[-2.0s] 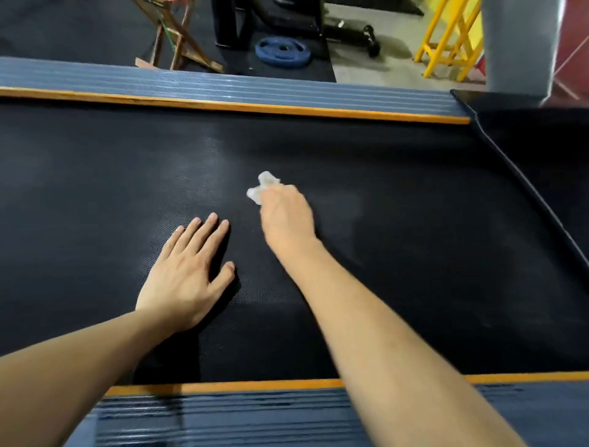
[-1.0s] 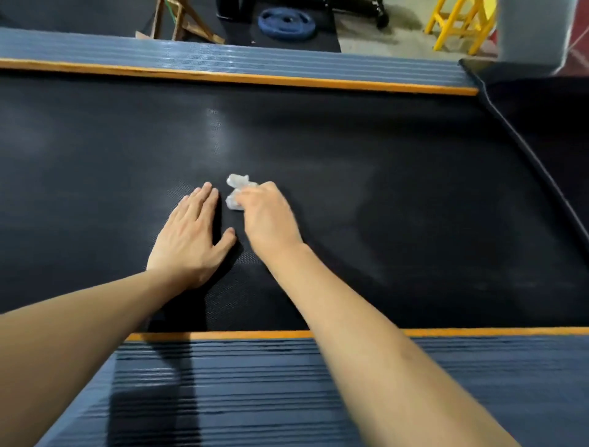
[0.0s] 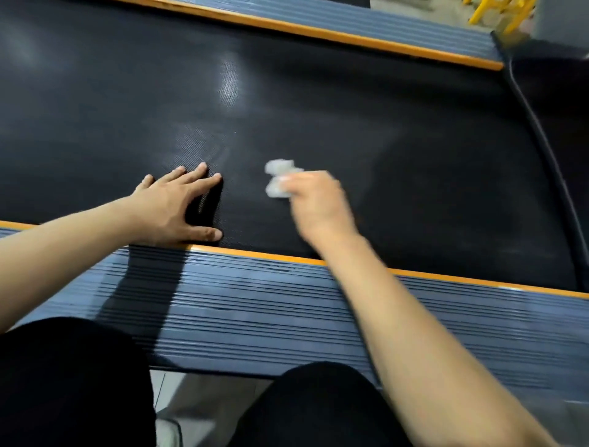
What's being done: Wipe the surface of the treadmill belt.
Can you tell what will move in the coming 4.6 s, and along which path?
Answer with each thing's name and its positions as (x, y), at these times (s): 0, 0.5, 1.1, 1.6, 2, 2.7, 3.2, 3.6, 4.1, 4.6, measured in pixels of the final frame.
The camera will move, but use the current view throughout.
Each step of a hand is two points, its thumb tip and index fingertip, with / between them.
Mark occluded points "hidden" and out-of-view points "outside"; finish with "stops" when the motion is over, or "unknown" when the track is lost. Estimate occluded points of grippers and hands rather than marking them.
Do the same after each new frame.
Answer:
crumpled white wipe: (281, 178) (294, 203) (321, 234) (270, 157) (206, 190) (236, 46) (226, 22) (177, 22) (136, 32) (207, 34)
left hand: (227, 236)/(219, 172) (223, 235)/(218, 172) (223, 235)/(217, 172) (210, 216)/(211, 171) (135, 152)/(150, 126) (124, 113)/(136, 85) stops
right hand: (283, 195)/(276, 194) (313, 215)/(293, 212) (327, 250)/(314, 244) (276, 165)/(265, 152) (215, 201)/(206, 195) (242, 42)/(231, 52) (228, 22)/(228, 34) (188, 28)/(188, 25) (153, 47)/(141, 34) (218, 56)/(217, 52)

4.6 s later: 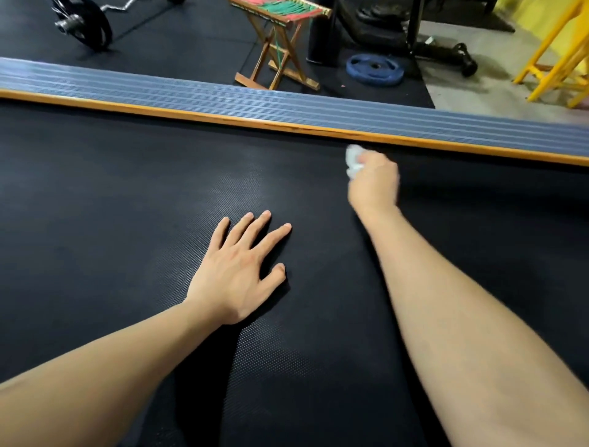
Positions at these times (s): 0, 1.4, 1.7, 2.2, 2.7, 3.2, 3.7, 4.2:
crumpled white wipe: (355, 160) (270, 204) (403, 162) (290, 210) (290, 157) (312, 146) (390, 201) (367, 235)
left hand: (282, 263)/(286, 223) (215, 302)/(217, 256) (215, 302)/(217, 255) (216, 301)/(219, 254) (215, 300)/(218, 254) (215, 301)/(217, 252) (214, 302)/(217, 255) (183, 292)/(169, 265)
right hand: (364, 181)/(366, 178) (295, 222)/(290, 222) (407, 172)/(406, 170) (308, 226)/(295, 215) (292, 163)/(287, 160) (311, 155)/(309, 156) (407, 215)/(400, 207) (380, 255)/(378, 250)

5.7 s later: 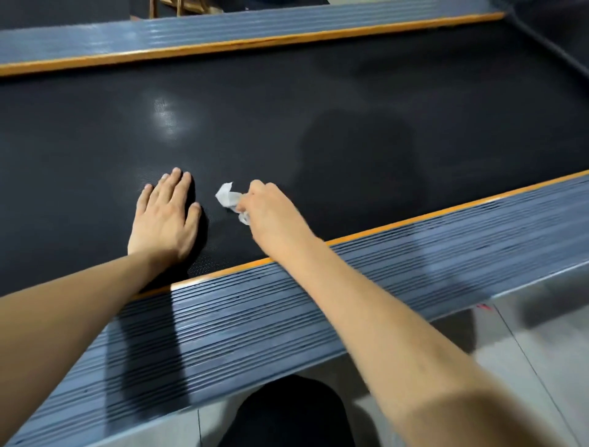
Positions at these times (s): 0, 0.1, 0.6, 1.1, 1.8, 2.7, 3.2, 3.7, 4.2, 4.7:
crumpled white wipe: (232, 200) (272, 197) (238, 216) (292, 191) (196, 143) (168, 124) (165, 87) (173, 95) (190, 152) (231, 230)
left hand: (193, 203)/(184, 175) (194, 202)/(185, 174) (194, 202)/(184, 174) (198, 201)/(185, 172) (172, 223)/(166, 193) (257, 215)/(182, 202) (266, 221)/(199, 207) (250, 238)/(155, 267) (254, 239)/(175, 229) (257, 247)/(167, 239)
right hand: (252, 216)/(240, 215) (295, 205)/(287, 200) (253, 232)/(249, 234) (303, 203)/(304, 201) (226, 149)/(211, 146) (197, 127)/(182, 129) (190, 85)/(183, 94) (194, 89)/(183, 98) (209, 139)/(200, 145) (248, 210)/(241, 219)

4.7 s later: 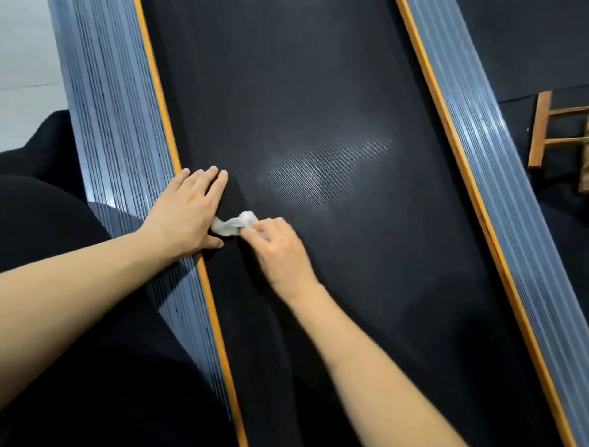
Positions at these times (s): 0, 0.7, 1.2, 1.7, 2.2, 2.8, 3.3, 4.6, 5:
crumpled white wipe: (235, 224) (217, 192) (225, 191) (407, 145) (394, 137) (368, 125) (394, 122) (239, 114) (396, 92)
left hand: (221, 247)/(223, 171) (242, 279)/(272, 235) (248, 264)/(272, 233) (244, 256)/(254, 228) (244, 248)/(251, 220) (252, 235)/(257, 194) (255, 232)/(262, 187) (259, 242)/(264, 188) (256, 240)/(263, 186)
right hand: (256, 238)/(248, 232) (250, 197)/(230, 194) (250, 200)/(236, 197) (393, 164)/(386, 159) (395, 141)/(410, 143) (376, 128)/(365, 120) (395, 130)/(387, 124) (254, 128)/(243, 126) (402, 104)/(392, 105)

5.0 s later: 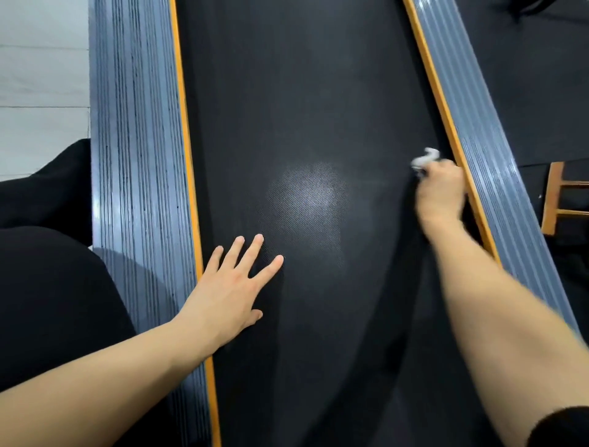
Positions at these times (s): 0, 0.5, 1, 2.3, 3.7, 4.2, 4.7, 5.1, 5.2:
crumpled white wipe: (424, 161) (206, 174) (402, 154) (397, 157) (407, 138) (291, 128) (278, 131) (399, 116) (315, 113)
left hand: (267, 305)/(283, 249) (261, 308)/(279, 253) (239, 271)/(265, 242) (257, 233)/(275, 188) (246, 229)/(264, 195) (247, 222)/(262, 187) (254, 217)/(268, 182) (253, 219)/(266, 182) (250, 229)/(264, 185)
right hand: (431, 174)/(418, 173) (223, 195)/(213, 192) (406, 175)/(404, 160) (413, 164)/(403, 155) (422, 149)/(411, 146) (308, 138)/(296, 128) (298, 149)/(288, 147) (407, 129)/(399, 128) (326, 127)/(314, 123)

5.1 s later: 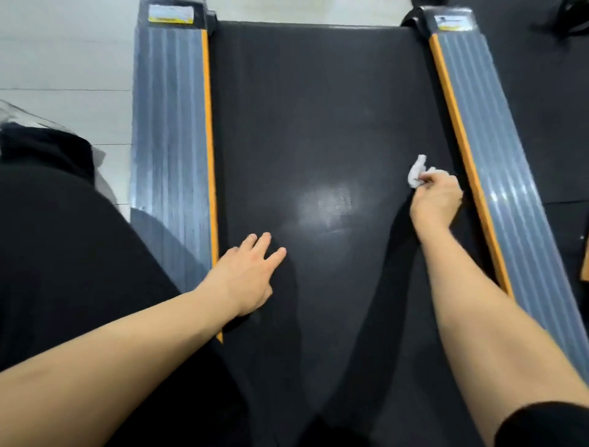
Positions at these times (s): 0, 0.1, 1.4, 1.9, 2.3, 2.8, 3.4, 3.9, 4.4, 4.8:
crumpled white wipe: (421, 172) (336, 172) (346, 153) (425, 144) (423, 148) (435, 136) (253, 150) (355, 132) (334, 117) (224, 139)
left hand: (271, 278)/(285, 240) (267, 286)/(283, 242) (268, 260)/(277, 220) (266, 234)/(279, 202) (263, 223)/(269, 202) (265, 223)/(270, 204) (265, 228)/(281, 192) (264, 235)/(280, 193) (257, 237)/(274, 199) (259, 242)/(273, 199)
right hand: (429, 186)/(421, 182) (346, 186)/(335, 181) (352, 174)/(344, 169) (431, 169)/(422, 161) (432, 160)/(424, 154) (437, 140)/(435, 138) (274, 165)/(259, 157) (363, 150)/(353, 146) (346, 136)/(334, 132) (238, 144)/(230, 145)

